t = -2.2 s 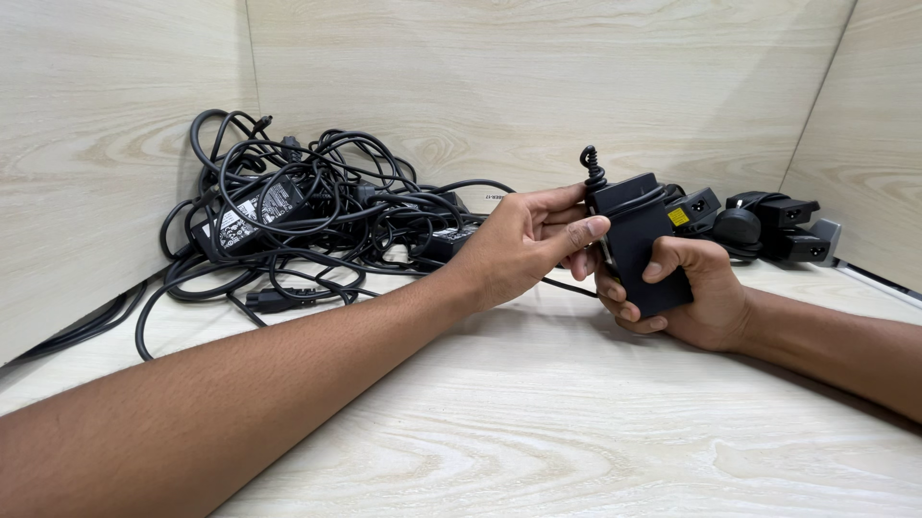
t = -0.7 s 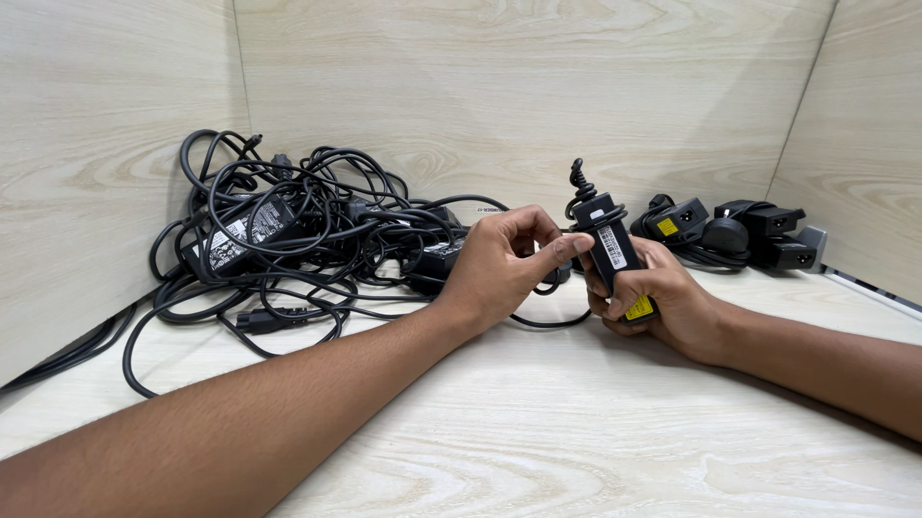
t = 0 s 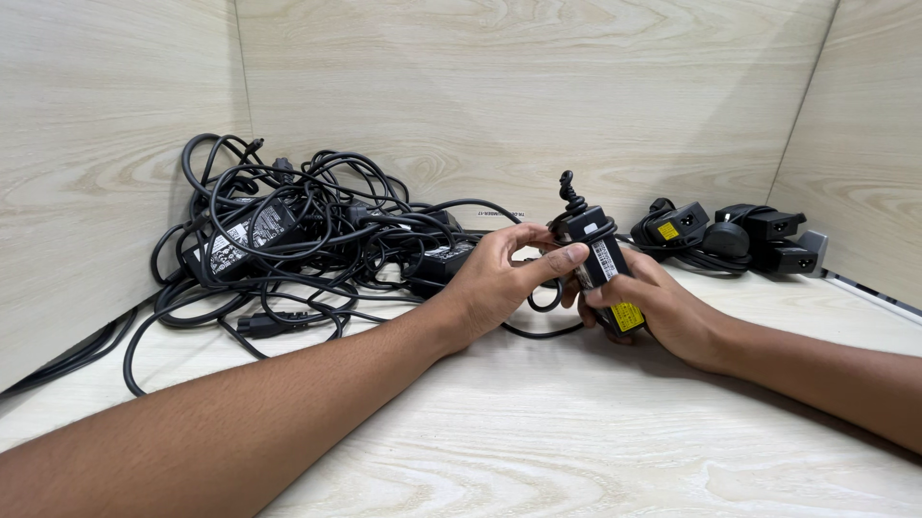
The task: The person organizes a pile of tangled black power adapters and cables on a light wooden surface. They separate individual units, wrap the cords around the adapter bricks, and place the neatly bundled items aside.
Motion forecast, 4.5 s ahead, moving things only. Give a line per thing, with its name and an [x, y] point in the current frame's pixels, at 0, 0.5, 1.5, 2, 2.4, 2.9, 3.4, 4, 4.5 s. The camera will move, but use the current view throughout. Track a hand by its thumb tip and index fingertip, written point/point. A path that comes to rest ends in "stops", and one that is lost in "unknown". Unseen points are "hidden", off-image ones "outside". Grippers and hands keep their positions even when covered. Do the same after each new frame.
black Dell power adapter with cord: [604, 272] [601, 270] [630, 253] [627, 251] [626, 251] [613, 261] [615, 264] [624, 269] [586, 254]
left hand: [581, 256]/[570, 258] [599, 270]/[551, 273] [609, 308]/[575, 309] [538, 281]/[549, 268] [550, 240]/[567, 253] [591, 247]/[574, 276] [588, 235]/[575, 267] [599, 234]/[590, 235] [591, 234]/[545, 253]
right hand: [596, 295]/[573, 280] [611, 226]/[584, 284] [650, 199]/[618, 258] [662, 198]/[607, 250] [657, 194]/[609, 251] [636, 207]/[597, 261] [641, 204]/[590, 260] [655, 200]/[581, 265] [553, 319]/[579, 256]

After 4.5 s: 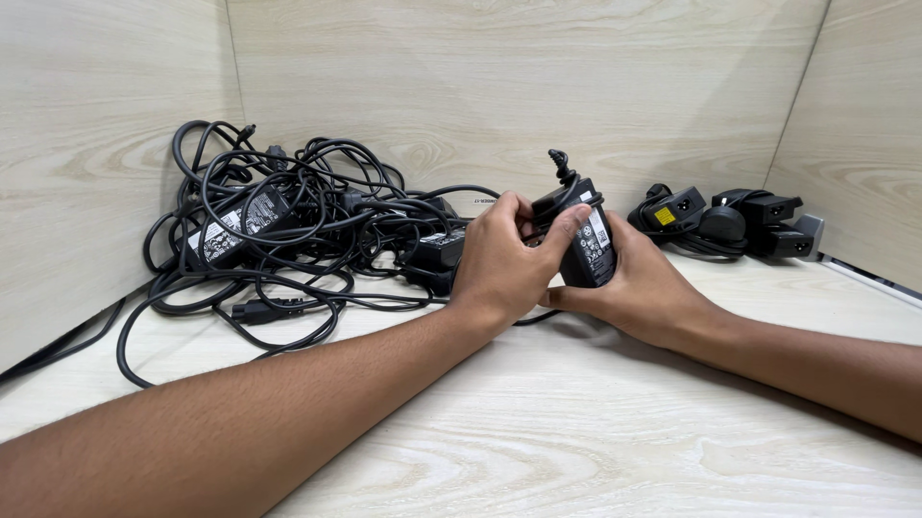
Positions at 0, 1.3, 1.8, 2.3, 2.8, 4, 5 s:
black Dell power adapter with cord: [582, 236] [594, 253] [585, 244] [597, 246] [608, 246] [592, 247] [589, 247]
left hand: [586, 215]/[541, 236] [579, 224]/[558, 211] [598, 233]/[550, 220] [585, 227]/[557, 220] [571, 229]/[571, 216] [562, 230]/[558, 227] [576, 223]/[553, 220]
right hand: [549, 301]/[574, 239] [581, 283]/[573, 266] [565, 282]/[574, 278] [584, 280]/[584, 269] [608, 279]/[580, 263] [586, 278]/[580, 258] [579, 270]/[576, 263]

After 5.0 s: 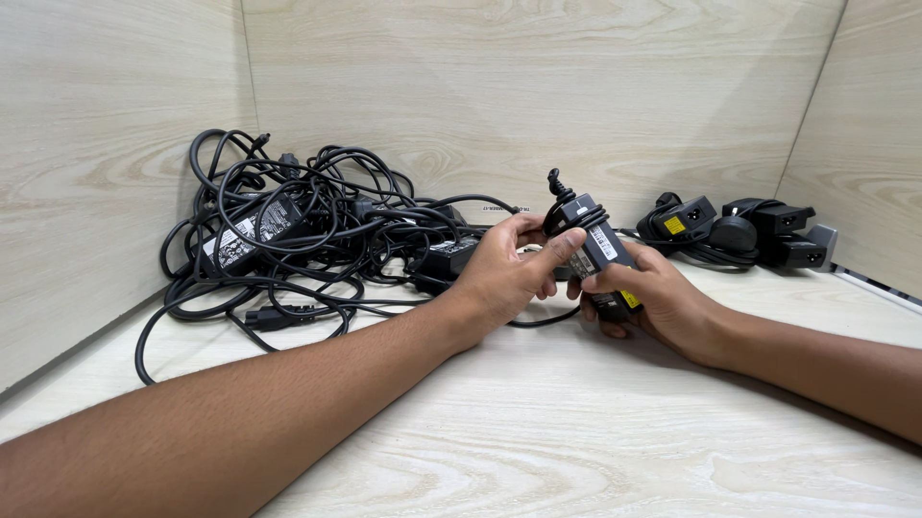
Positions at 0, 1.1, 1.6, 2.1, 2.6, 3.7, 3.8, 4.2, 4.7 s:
left hand: [584, 234]/[561, 230] [588, 246]/[576, 202] [593, 240]/[581, 215] [584, 243]/[558, 232] [585, 236]/[556, 206] [603, 259]/[565, 231] [601, 253]/[569, 225] [596, 250]/[580, 220] [600, 234]/[576, 217]
right hand: [587, 281]/[584, 273] [626, 292]/[589, 272] [617, 293]/[581, 273] [582, 305]/[590, 267] [620, 309]/[599, 277] [590, 295]/[595, 294] [599, 301]/[593, 297] [617, 305]/[592, 298] [611, 287]/[576, 269]

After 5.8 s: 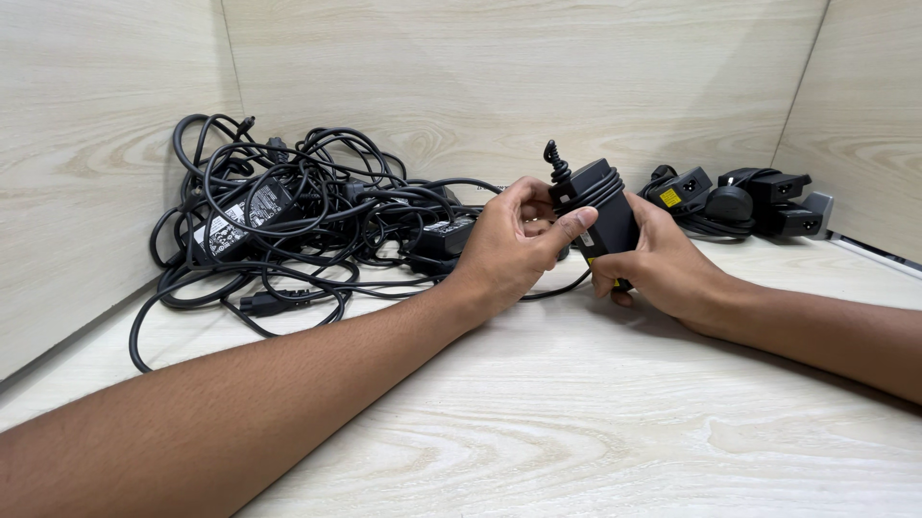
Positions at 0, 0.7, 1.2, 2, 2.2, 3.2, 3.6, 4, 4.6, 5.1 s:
left hand: [588, 216]/[564, 209] [598, 214]/[555, 174] [596, 219]/[548, 189] [603, 218]/[582, 196] [597, 219]/[587, 193] [601, 216]/[552, 204] [596, 206]/[567, 176] [601, 204]/[574, 186] [595, 211]/[546, 183] [619, 222]/[568, 177]
right hand: [590, 268]/[587, 218] [626, 283]/[583, 236] [568, 285]/[576, 244] [608, 272]/[588, 262] [616, 274]/[587, 253] [574, 275]/[589, 237] [602, 254]/[602, 235] [618, 264]/[611, 253] [593, 253]/[586, 246] [605, 261]/[598, 251]

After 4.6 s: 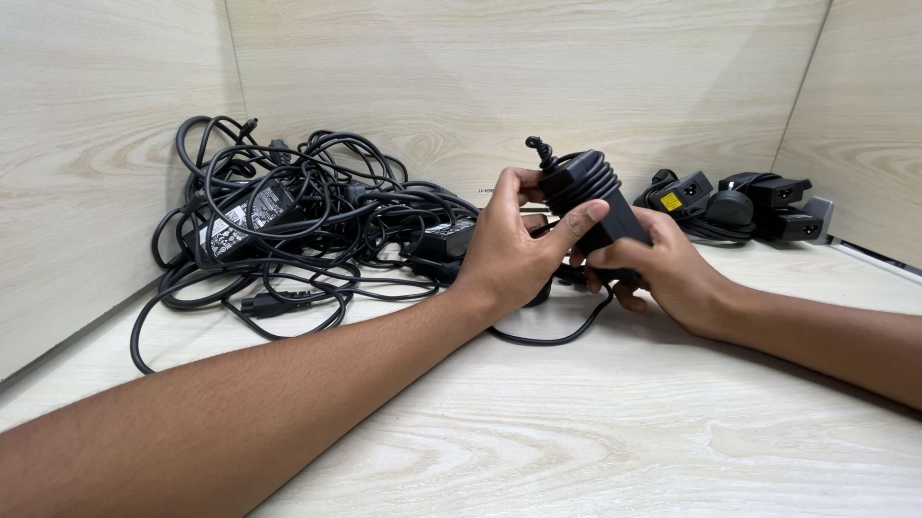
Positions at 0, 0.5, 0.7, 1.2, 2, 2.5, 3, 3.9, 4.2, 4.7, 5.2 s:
black Dell power adapter with cord: [598, 214] [611, 218] [617, 222] [608, 218] [629, 214] [641, 206] [658, 201] [660, 202] [628, 224] [620, 260] [573, 233]
left hand: [597, 213]/[548, 185] [621, 224]/[570, 179] [615, 217]/[573, 172] [611, 215]/[577, 192] [590, 209]/[575, 193] [623, 201]/[583, 234] [592, 208]/[588, 215] [535, 213]/[521, 175] [559, 162]/[527, 133] [599, 302]/[606, 226] [557, 263]/[551, 214]
right hand: [595, 255]/[587, 248] [607, 263]/[599, 253] [631, 265]/[602, 257] [621, 221]/[597, 221] [633, 240]/[621, 236] [647, 219]/[612, 214] [672, 204]/[623, 205] [682, 152]/[635, 210] [636, 188]/[606, 247] [614, 242]/[629, 289] [585, 247]/[634, 241]

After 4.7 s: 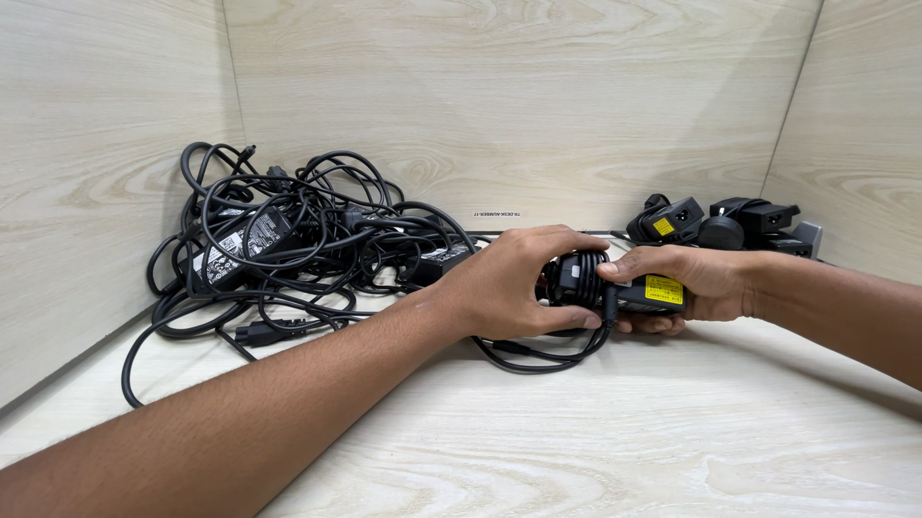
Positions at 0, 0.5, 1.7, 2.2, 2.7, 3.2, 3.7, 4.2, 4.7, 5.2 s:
black Dell power adapter with cord: [612, 285] [566, 258] [580, 267] [573, 261] [571, 263] [577, 265] [570, 259] [566, 256] stops
left hand: [591, 327]/[598, 252] [551, 287]/[544, 239] [574, 304]/[563, 248] [571, 293]/[547, 243] [568, 294]/[547, 244] [576, 301]/[559, 246] [570, 289]/[548, 243] [575, 282]/[544, 241] [574, 286]/[546, 244] [571, 292]/[550, 246]
right hand: [606, 267]/[622, 313] [578, 272]/[626, 266] [593, 245]/[612, 259] [619, 222]/[591, 234] [608, 222]/[606, 220] [618, 221]/[614, 212] [602, 228]/[602, 216] [600, 232]/[599, 218] [574, 245]/[580, 235] [573, 259]/[575, 237]

